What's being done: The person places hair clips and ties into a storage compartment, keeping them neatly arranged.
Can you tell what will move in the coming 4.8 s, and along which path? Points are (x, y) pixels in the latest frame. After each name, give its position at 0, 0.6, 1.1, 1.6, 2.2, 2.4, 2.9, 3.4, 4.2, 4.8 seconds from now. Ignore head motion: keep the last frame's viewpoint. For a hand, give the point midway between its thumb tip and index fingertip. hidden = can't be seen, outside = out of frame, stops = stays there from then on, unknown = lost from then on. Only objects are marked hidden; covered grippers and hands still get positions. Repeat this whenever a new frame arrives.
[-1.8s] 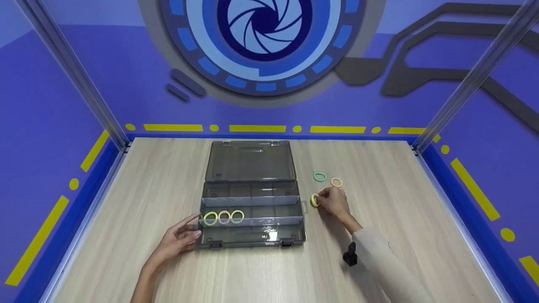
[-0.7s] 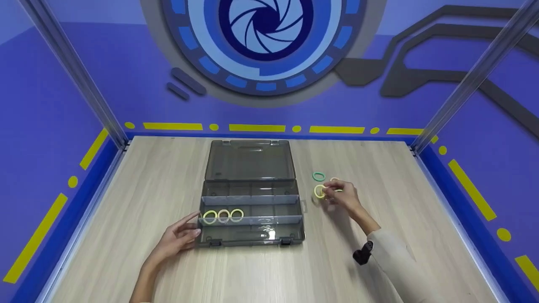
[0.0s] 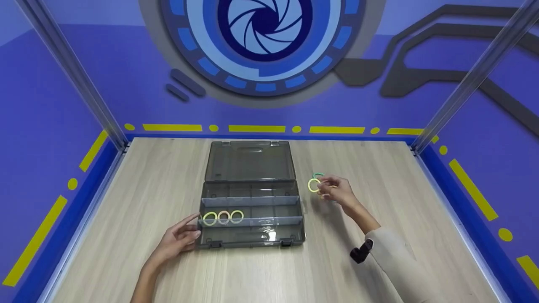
yellow hair tie: (314, 185) (289, 192) (268, 201) (259, 211) (253, 215) stops
right hand: (320, 186) (296, 192) (274, 201) (265, 209) (261, 214) (260, 213) (262, 215) (263, 214) (287, 199) (325, 178)

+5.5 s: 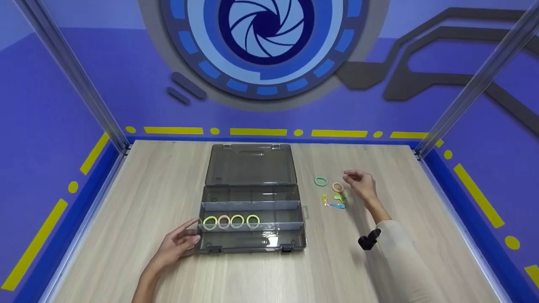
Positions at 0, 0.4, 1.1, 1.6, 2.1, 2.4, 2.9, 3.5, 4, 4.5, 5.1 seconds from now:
peach hair tie: (338, 187) (338, 187) (337, 189) (343, 186) (338, 192) (326, 198) (298, 206) (277, 215) (272, 219) (268, 220) (265, 221)
right hand: (347, 179) (345, 186) (344, 190) (350, 188) (344, 192) (333, 198) (304, 205) (283, 215) (278, 218) (275, 219) (277, 212)

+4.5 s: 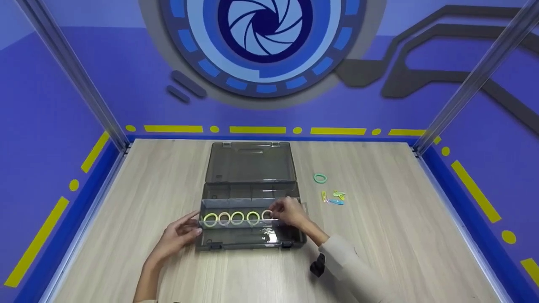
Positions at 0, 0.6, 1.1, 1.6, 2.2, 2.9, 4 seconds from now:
teal hair tie: (320, 178) (320, 178) (320, 178) (320, 178) (320, 178) (322, 179) (320, 189)
right hand: (275, 216) (277, 209) (317, 187) (335, 175) (330, 177) (329, 181) (327, 189)

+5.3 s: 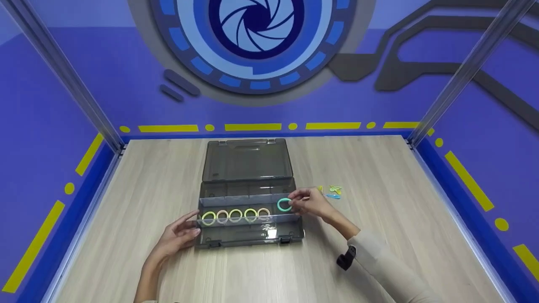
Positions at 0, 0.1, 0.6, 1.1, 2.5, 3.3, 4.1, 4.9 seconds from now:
teal hair tie: (285, 205) (283, 205) (278, 208) (276, 213) stops
right hand: (293, 205) (291, 206) (287, 209) (283, 211) (327, 183) (339, 190) stops

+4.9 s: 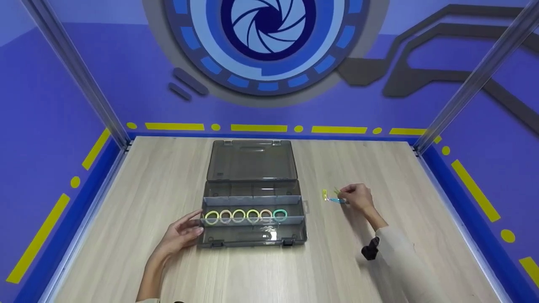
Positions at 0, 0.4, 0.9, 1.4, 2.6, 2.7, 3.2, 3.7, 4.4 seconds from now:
light green hair clip: (337, 190) (335, 187) (330, 191) (322, 192) (266, 186) (263, 185) (248, 186) (234, 188) (223, 195)
right hand: (342, 196) (339, 194) (333, 192) (325, 193) (269, 187) (266, 186) (251, 187) (237, 190) (230, 197)

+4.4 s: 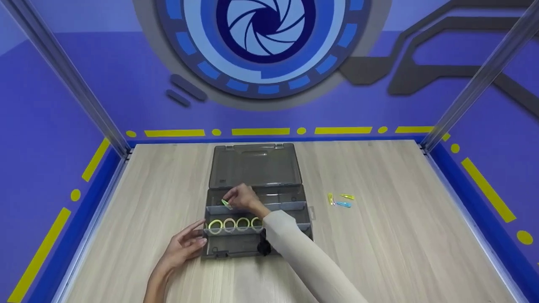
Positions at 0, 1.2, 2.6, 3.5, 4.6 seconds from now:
right hand: (233, 205) (241, 200) (311, 181) (353, 195) (346, 207)

